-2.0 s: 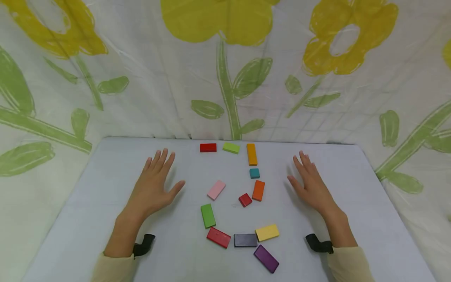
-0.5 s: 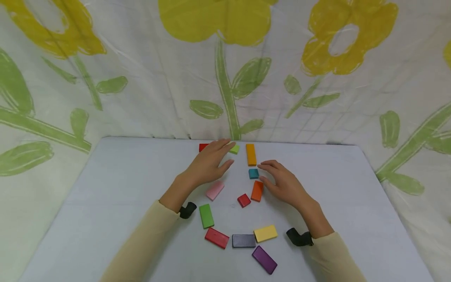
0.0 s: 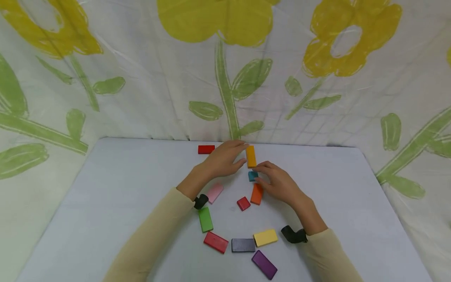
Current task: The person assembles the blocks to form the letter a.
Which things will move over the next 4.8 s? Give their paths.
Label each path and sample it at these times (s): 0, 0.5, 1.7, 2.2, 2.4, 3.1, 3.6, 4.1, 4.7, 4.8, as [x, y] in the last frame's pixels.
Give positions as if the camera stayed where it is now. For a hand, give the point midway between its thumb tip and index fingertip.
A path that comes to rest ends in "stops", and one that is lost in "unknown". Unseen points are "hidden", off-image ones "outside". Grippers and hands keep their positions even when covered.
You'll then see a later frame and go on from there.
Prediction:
left hand: [245, 154] [251, 155] [249, 161] [249, 164] stops

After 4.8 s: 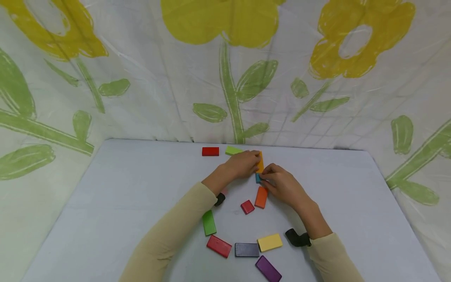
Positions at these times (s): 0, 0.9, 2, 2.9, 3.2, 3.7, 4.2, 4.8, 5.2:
lime green block: [233, 150] [233, 150] [233, 150] [233, 150] [233, 150] [233, 150] [240, 153] stops
left hand: [256, 167] [256, 168] [258, 164] [242, 161] [240, 158] [238, 156] [236, 154] [238, 155] [240, 155]

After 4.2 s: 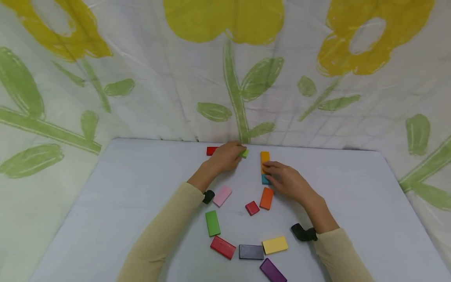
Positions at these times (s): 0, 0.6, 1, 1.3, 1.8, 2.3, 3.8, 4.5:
lime green block: [244, 154] [244, 155] [247, 153] [251, 153] [256, 152] stops
left hand: [241, 154] [243, 155] [245, 155] [248, 154] [252, 154] stops

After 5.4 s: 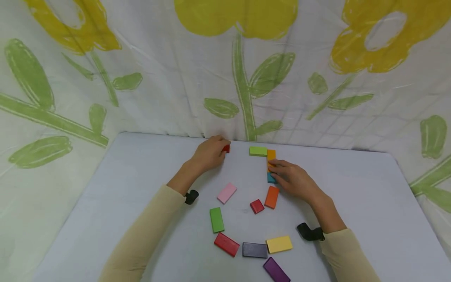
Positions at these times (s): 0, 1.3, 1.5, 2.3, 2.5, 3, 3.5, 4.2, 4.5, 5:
red rectangular block: [225, 148] [225, 148] [226, 149] [235, 149] [236, 149] [241, 150] stops
left hand: [224, 148] [222, 149] [223, 149] [232, 150] [234, 150] stops

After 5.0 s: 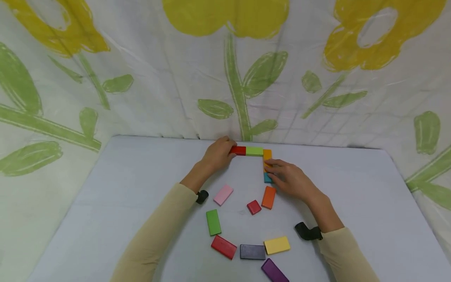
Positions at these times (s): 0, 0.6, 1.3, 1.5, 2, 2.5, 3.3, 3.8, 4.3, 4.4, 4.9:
left hand: [232, 151] [225, 154] [217, 178] [217, 185] [217, 197] [219, 198] [221, 199] [222, 197] [223, 194] stops

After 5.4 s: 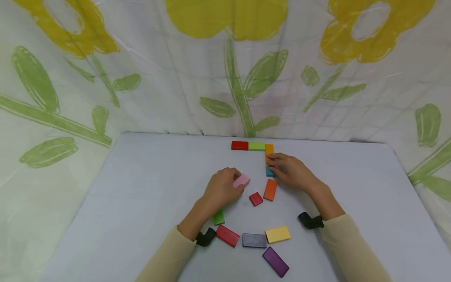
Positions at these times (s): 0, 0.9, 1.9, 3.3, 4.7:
pink block: [242, 181] [260, 180] [267, 185] [272, 185] [272, 185]
orange block: [271, 190] [271, 190] [276, 191] [281, 192] [283, 193]
left hand: [240, 183] [257, 183] [264, 186] [269, 194] [268, 192]

